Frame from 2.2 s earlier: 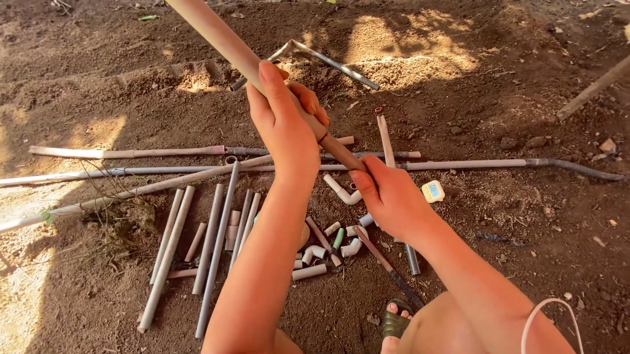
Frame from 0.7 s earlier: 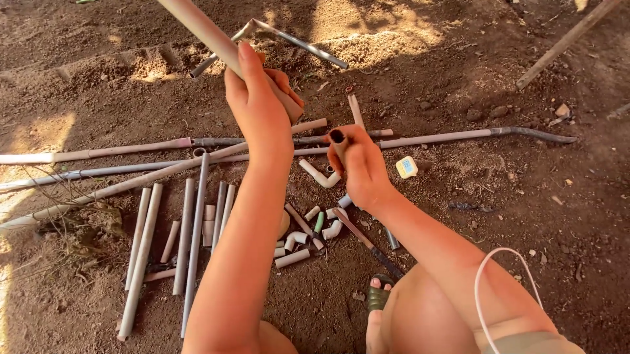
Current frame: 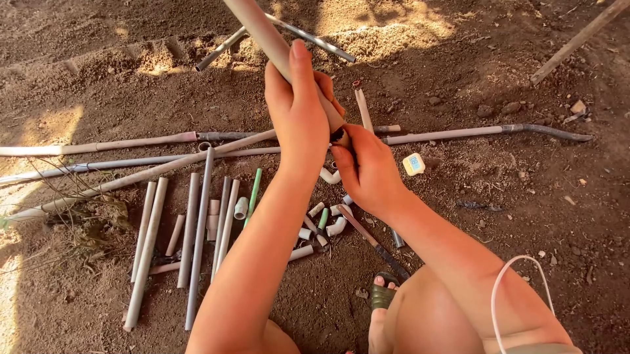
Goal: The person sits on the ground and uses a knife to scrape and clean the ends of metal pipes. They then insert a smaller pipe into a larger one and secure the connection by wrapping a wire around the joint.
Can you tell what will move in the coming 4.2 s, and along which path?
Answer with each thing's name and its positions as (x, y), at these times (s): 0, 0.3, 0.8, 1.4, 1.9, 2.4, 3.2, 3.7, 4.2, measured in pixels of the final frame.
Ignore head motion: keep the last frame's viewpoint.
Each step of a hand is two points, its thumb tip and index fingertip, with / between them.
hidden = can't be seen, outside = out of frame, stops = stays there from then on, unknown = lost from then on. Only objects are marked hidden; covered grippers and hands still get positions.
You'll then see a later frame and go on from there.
long light grey pipe: (276, 47) (284, 54) (266, 56) (289, 59) (296, 56) (302, 50) (257, 68) (260, 45) (294, 55)
brown pipe with flared socket end: (362, 177) (367, 175) (372, 172) (378, 172) (373, 173) (377, 179) (399, 188) (386, 190) (392, 195)
left hand: (298, 47)/(309, 64) (304, 53)/(313, 60) (282, 55)/(295, 58) (300, 59)/(317, 70) (309, 61)/(321, 72) (325, 68)/(333, 76) (328, 77)/(331, 92) (342, 78)/(337, 91) (355, 86)/(346, 96)
right hand: (338, 147)/(342, 151) (342, 141)/(347, 151) (350, 141)/(347, 132) (355, 138)/(366, 102) (342, 140)/(362, 99) (335, 143)/(344, 145) (357, 128)/(364, 101) (360, 130)/(358, 141) (352, 142)/(357, 148)

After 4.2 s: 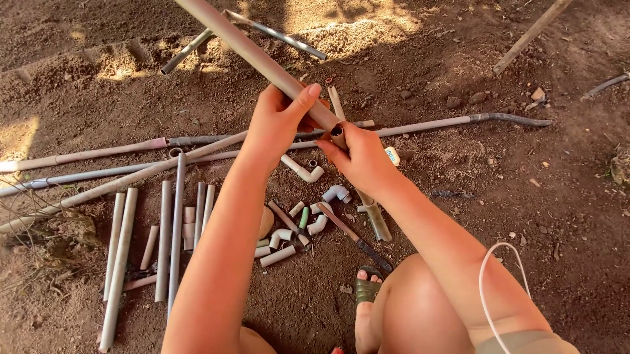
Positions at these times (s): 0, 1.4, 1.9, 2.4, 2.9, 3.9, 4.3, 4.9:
long light grey pipe: (254, 55) (291, 57) (282, 48) (248, 52) (189, 100) (130, 238) (107, 217) (182, 257)
brown pipe with flared socket end: (364, 192) (376, 206) (365, 177) (351, 184) (334, 192) (302, 160) (284, 155) (311, 170)
left hand: (318, 84)/(312, 95) (340, 96)/(329, 97) (327, 83)/(314, 89) (299, 71)/(294, 71) (199, 118)/(195, 134) (127, 247)/(124, 263) (70, 204)/(71, 224) (288, 191)/(267, 175)
right hand: (321, 141)/(328, 146) (312, 147)/(323, 146) (321, 125)/(354, 84) (315, 122)/(337, 77) (322, 175)/(321, 154) (317, 140)/(320, 127) (305, 137)/(308, 131) (300, 146)/(293, 164)

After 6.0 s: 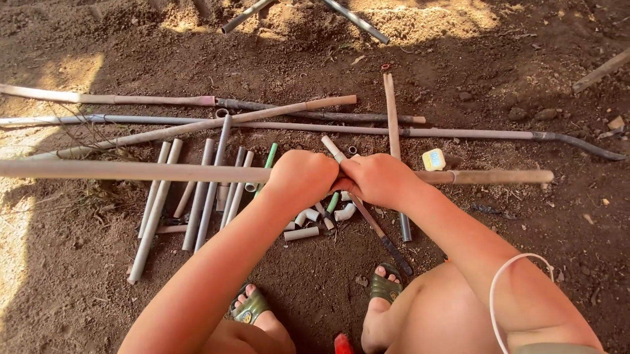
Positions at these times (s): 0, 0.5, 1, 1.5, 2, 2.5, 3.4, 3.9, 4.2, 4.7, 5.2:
long light grey pipe: (162, 172) (199, 172) (207, 169) (205, 162) (218, 171) (234, 167) (265, 180) (261, 188) (225, 163) (216, 173) (219, 183)
brown pipe with flared socket end: (448, 177) (480, 194) (509, 203) (526, 208) (541, 204) (550, 239) (450, 223) (459, 213) (506, 220) (523, 222) (527, 218)
left hand: (325, 178)/(312, 188) (327, 168)/(324, 177) (338, 177)/(334, 183) (340, 176)/(341, 178) (352, 175)/(352, 177) (377, 166)/(368, 173) (358, 162)/(364, 165) (366, 166)/(366, 169) (356, 170)/(353, 175) (356, 186)/(352, 183) (385, 220)/(356, 196)
right hand: (333, 185)/(351, 176) (341, 189)/(363, 175) (357, 195)/(373, 186) (366, 193)/(375, 188) (370, 200)/(386, 185) (394, 200)/(397, 172) (431, 169)/(399, 135) (411, 167)/(408, 166) (390, 179)/(389, 184) (386, 195)/(382, 198) (383, 193)/(383, 200)

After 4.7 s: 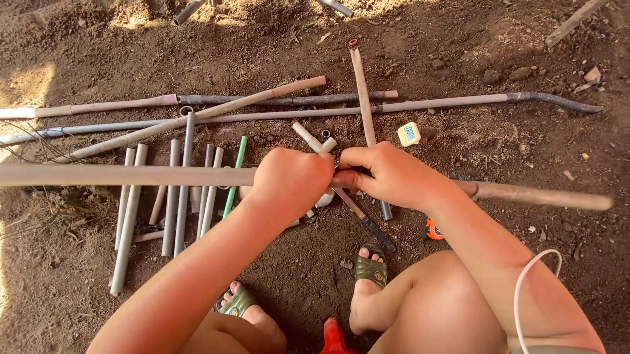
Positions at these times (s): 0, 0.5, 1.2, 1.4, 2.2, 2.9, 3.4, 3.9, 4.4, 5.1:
long light grey pipe: (157, 176) (160, 186) (170, 201) (169, 203) (171, 184) (200, 167) (177, 171) (178, 164) (190, 127) (190, 113)
brown pipe with flared socket end: (474, 190) (479, 185) (468, 181) (472, 179) (447, 165) (429, 197) (436, 191) (453, 185) (429, 170) (416, 148)
left hand: (314, 170)/(310, 168) (346, 203)/(313, 181) (350, 215)/(319, 192) (353, 205)/(323, 191) (333, 182)/(310, 176) (349, 217)/(318, 190) (362, 243)/(319, 205) (335, 210)/(309, 193) (352, 214)/(310, 174) (337, 189)/(319, 157)
right hand: (336, 178)/(335, 181) (334, 176)/(337, 183) (338, 192)/(342, 190) (342, 189)/(346, 186) (350, 158)/(344, 149) (346, 200)/(347, 198) (336, 203)/(347, 209) (334, 197)/(363, 195) (333, 157)/(350, 180) (326, 155)/(352, 160)

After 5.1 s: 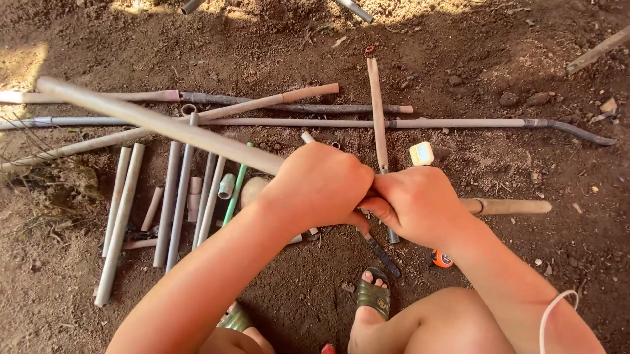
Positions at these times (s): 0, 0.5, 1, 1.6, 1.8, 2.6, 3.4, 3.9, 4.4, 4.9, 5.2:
long light grey pipe: (205, 139) (215, 157) (278, 202) (300, 95) (257, 47) (273, 57) (268, 78) (261, 67) (277, 78) (288, 75) (300, 73)
brown pipe with flared socket end: (463, 205) (445, 196) (388, 197) (403, 189) (387, 212) (383, 269) (398, 243) (402, 233) (410, 229) (425, 231) (401, 234)
left hand: (364, 236)/(346, 198) (365, 238)/(360, 167) (387, 230)/(408, 118) (386, 107)/(365, 119) (315, 51)/(323, 61) outside/(308, 18) outside/(279, 57) outside/(272, 50) (275, 0)/(281, 70) outside/(288, 66) (331, 5)/(325, 57)
right hand: (357, 201)/(383, 204) (365, 194)/(379, 195) (357, 177)/(365, 180) (460, 119)/(441, 128) (408, 136)/(396, 151) (362, 239)/(350, 231) (358, 212)/(361, 203) (346, 196)/(359, 195) (349, 191)/(362, 186) (352, 194)/(360, 200) (353, 199)/(353, 192)

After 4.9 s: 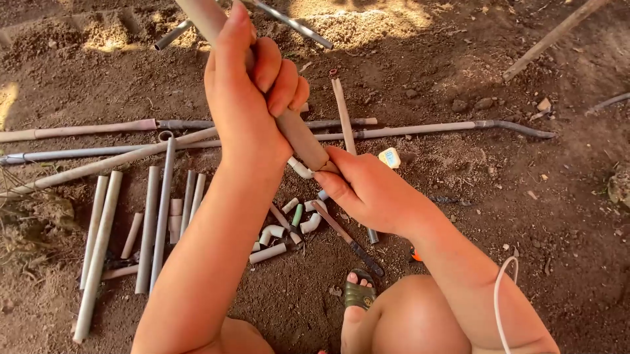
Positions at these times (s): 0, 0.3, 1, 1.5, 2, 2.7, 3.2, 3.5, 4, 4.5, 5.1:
long light grey pipe: (248, 71) (255, 66) (348, 97) (312, 83) (301, 65) (243, 71) (229, 57) (237, 58) (219, 62) (217, 66) (220, 67)
brown pipe with flared socket end: (379, 202) (362, 210) (372, 212) (348, 208) (372, 207) (373, 198) (378, 206) (383, 207) (395, 197) (376, 205) (385, 203)
left hand: (244, 15)/(248, 66) (269, 17)/(273, 55) (376, 156)/(374, 141) (354, 121)/(356, 127) (344, 103)/(338, 117) (261, 66)/(277, 87) (261, 59)/(272, 79) (258, 35)/(264, 65) (242, 36)/(246, 71) (241, 48)/(248, 72) (251, 52)/(255, 77)
right hand: (316, 176)/(324, 184) (317, 181)/(319, 181) (382, 167)/(357, 167) (368, 146)/(337, 134) (372, 127)/(344, 143) (329, 175)/(338, 176) (324, 170)/(329, 177) (325, 171)/(329, 176) (306, 164)/(315, 166) (304, 168)/(308, 179) (320, 163)/(329, 178)

